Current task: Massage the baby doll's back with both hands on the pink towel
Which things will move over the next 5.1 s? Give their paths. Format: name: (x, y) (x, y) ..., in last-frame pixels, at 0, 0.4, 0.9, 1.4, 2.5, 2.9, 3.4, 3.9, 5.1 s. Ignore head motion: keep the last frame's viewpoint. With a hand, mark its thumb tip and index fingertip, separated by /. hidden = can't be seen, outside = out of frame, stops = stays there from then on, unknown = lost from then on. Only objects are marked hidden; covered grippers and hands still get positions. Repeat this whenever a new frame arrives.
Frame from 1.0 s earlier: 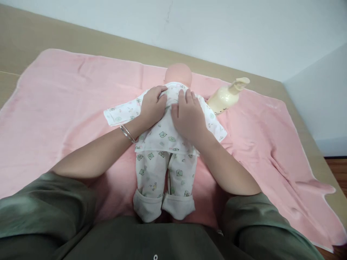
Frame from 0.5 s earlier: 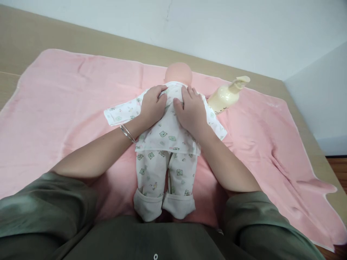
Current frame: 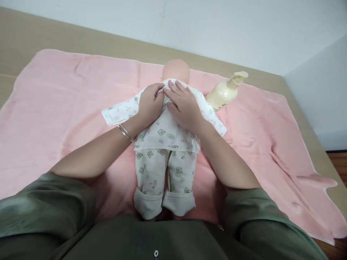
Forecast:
left hand: (159, 93)/(166, 87) (159, 93)/(166, 87) (172, 98)/(172, 88) (169, 96)/(172, 89) (172, 101)/(172, 88) (171, 96)/(171, 89) (163, 89)/(167, 90) (167, 94)/(167, 87) (164, 90)/(167, 92)
right hand: (171, 103)/(163, 87) (164, 111)/(162, 93) (178, 92)/(182, 82) (174, 103)/(177, 85) (180, 94)/(182, 85) (177, 97)/(177, 84) (167, 111)/(168, 91) (177, 95)/(182, 81) (173, 102)/(177, 90)

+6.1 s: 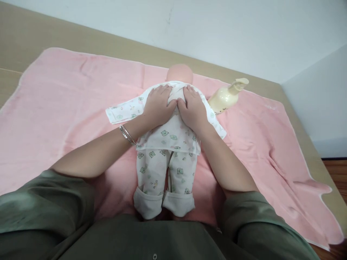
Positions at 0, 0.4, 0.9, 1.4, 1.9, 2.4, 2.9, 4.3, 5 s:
left hand: (173, 98)/(173, 88) (173, 102)/(176, 93) (175, 104)/(174, 91) (167, 93)/(172, 88) (172, 102)/(174, 89) (170, 98)/(174, 89) (175, 105)/(178, 90) (169, 99)/(175, 89) (167, 96)/(176, 90)
right hand: (180, 99)/(183, 86) (180, 100)/(182, 92) (179, 100)/(182, 86) (173, 108)/(177, 93) (179, 101)/(185, 89) (180, 99)/(183, 86) (180, 99)/(184, 86) (178, 105)/(178, 94) (177, 111)/(177, 98)

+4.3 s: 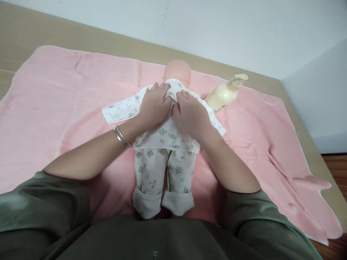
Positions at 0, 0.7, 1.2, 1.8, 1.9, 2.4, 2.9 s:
right hand: (176, 103)/(177, 91) (175, 109)/(175, 96) (180, 93)/(176, 80) (176, 95)/(168, 82) (174, 99)/(165, 88) (174, 98)/(165, 85) (172, 101)/(165, 87)

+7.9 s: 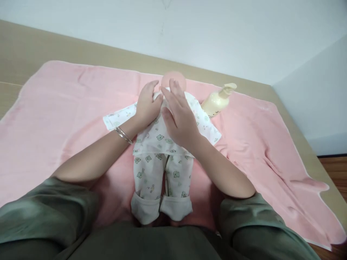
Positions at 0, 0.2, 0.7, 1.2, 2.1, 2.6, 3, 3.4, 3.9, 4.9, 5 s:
right hand: (164, 107)/(158, 89) (172, 105)/(167, 95) (162, 117)/(158, 100) (164, 117)/(171, 99) (159, 120)/(161, 101) (167, 104)/(168, 92) (165, 114)/(170, 99) (174, 101)/(178, 90) (170, 109)/(172, 94) (171, 105)/(171, 90) (170, 106)/(170, 91)

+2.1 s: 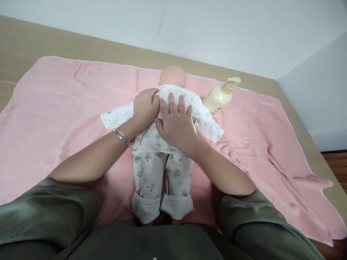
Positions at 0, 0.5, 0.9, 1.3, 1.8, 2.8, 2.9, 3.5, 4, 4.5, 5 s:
left hand: (156, 96)/(161, 92) (159, 97)/(164, 92) (161, 97)/(164, 90) (172, 104)/(166, 94) (166, 99)/(167, 94) (162, 96)/(161, 89) (162, 95)/(163, 90) (164, 101)/(162, 89) (164, 102)/(166, 96) (163, 102)/(166, 99) (166, 104)/(169, 98)
right hand: (159, 118)/(160, 98) (167, 101)/(168, 88) (165, 111)/(170, 95) (174, 98)/(178, 86) (170, 106)/(172, 90) (171, 102)/(171, 86) (170, 103)/(170, 87) (171, 105)/(171, 91) (172, 108)/(172, 88) (166, 111)/(165, 95) (173, 103)/(177, 90)

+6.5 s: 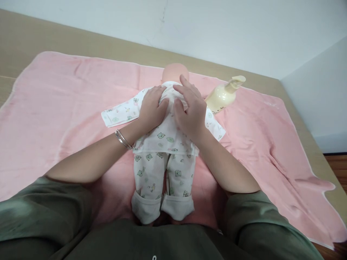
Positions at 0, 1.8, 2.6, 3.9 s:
left hand: (167, 97)/(172, 91) (177, 119)/(174, 93) (210, 46)/(226, 72) (162, 38)/(199, 45)
right hand: (179, 100)/(169, 86) (252, 63)/(251, 38) (220, 64)/(213, 66) (218, 76)/(217, 85)

